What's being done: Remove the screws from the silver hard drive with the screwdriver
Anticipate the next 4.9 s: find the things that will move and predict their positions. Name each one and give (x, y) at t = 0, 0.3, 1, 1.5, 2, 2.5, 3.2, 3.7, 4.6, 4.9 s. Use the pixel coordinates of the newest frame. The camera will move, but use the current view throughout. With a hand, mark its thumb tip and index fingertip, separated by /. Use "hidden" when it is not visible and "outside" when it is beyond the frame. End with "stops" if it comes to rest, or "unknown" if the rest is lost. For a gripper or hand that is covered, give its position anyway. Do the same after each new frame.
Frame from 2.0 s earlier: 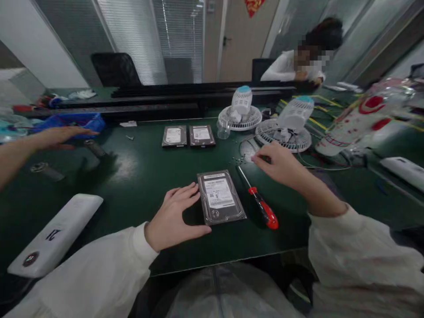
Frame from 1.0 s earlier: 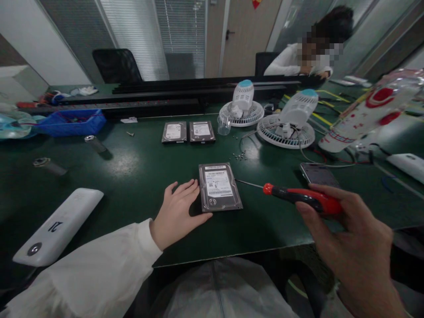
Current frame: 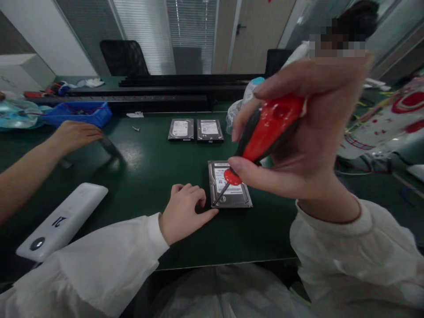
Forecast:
red and black screwdriver: (244, 159) (235, 159) (240, 149) (244, 143) (324, 113) (338, 105) (237, 157) (230, 161) (229, 170) (233, 172)
left hand: (216, 210)/(200, 208) (216, 209)/(207, 210) (213, 204)/(211, 200) (207, 198)/(206, 203) (227, 154)/(227, 157) (235, 146)/(233, 150) (218, 210)/(208, 212) (216, 208)/(209, 212) stops
right hand: (225, 159)/(233, 101) (226, 154)/(232, 107) (235, 135)/(242, 96) (239, 129)/(251, 91) (319, 101)/(384, 6) (346, 86)/outside (229, 156)/(236, 113) (222, 159)/(228, 120) (237, 154)/(214, 129) (239, 153)/(217, 124)

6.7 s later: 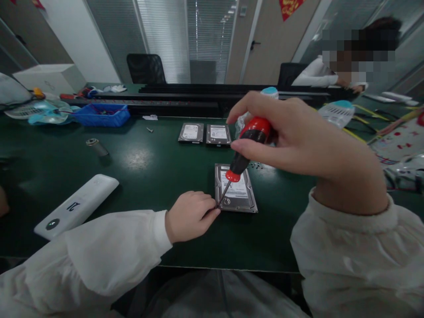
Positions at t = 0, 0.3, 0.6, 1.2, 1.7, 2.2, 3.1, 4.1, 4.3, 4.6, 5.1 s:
red and black screwdriver: (238, 165) (237, 167) (238, 166) (242, 169) (246, 170) (249, 170) (246, 168) (246, 171) stops
right hand: (234, 147)/(231, 128) (232, 145)/(235, 135) (234, 147)/(233, 136) (244, 151)/(236, 139) (249, 154)/(242, 138) (248, 142)/(247, 140) (250, 152)/(228, 135) (240, 159)/(223, 133) (239, 160)/(230, 135) (240, 164)/(233, 142) (245, 151)/(231, 136)

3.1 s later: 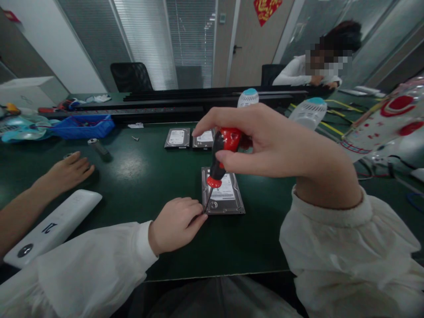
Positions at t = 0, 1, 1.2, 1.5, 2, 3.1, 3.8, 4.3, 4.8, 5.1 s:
red and black screwdriver: (217, 171) (212, 175) (214, 176) (215, 179) (218, 176) (218, 175) (222, 180) (219, 179) (222, 179) (223, 177)
right hand: (217, 155)/(198, 140) (203, 165)/(186, 139) (207, 165)/(197, 141) (201, 170)/(200, 147) (211, 155)/(199, 141) (206, 146)/(204, 136) (210, 153)/(209, 149) (216, 160)/(212, 158) (216, 155)/(198, 149) (219, 159)/(193, 138)

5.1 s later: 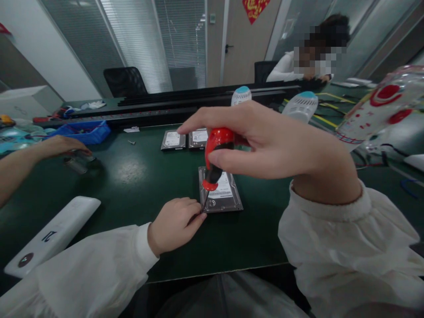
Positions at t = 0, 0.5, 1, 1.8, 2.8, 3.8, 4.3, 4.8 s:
red and black screwdriver: (213, 174) (213, 174) (213, 176) (205, 176) (205, 176) (209, 176) (208, 178) (206, 180)
right hand: (207, 156)/(183, 138) (200, 147)/(194, 146) (209, 160)/(193, 138) (199, 160)/(197, 148) (193, 164)/(187, 144) (188, 160)/(200, 145) (188, 155)/(199, 148) (190, 165)/(197, 154)

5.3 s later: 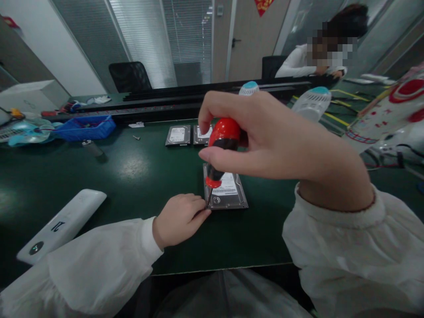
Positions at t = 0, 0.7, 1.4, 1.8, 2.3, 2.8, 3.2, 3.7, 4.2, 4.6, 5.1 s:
right hand: (207, 155)/(206, 138) (208, 158)/(206, 145) (218, 154)/(185, 135) (218, 157)/(191, 139) (216, 157)/(195, 130) (208, 150)/(190, 136) (205, 150)/(189, 124) (204, 154)/(211, 141) (211, 148)/(205, 141) (204, 156)/(199, 128) (220, 162)/(201, 140)

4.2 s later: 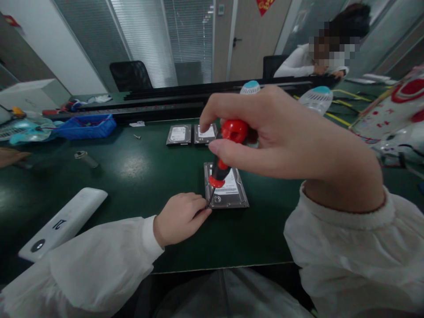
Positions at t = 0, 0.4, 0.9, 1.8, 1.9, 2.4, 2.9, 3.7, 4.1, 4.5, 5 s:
red and black screwdriver: (221, 170) (220, 172) (218, 173) (213, 170) (212, 171) (217, 171) (218, 171) (214, 174) (214, 171) stops
right hand: (213, 146)/(206, 140) (207, 154)/(201, 127) (222, 160)/(203, 138) (219, 150)/(190, 133) (208, 150)/(188, 131) (203, 149)/(190, 133) (210, 155)/(193, 123) (215, 161)/(209, 137) (205, 153)/(212, 146) (201, 154)/(199, 140) (200, 157)/(193, 137)

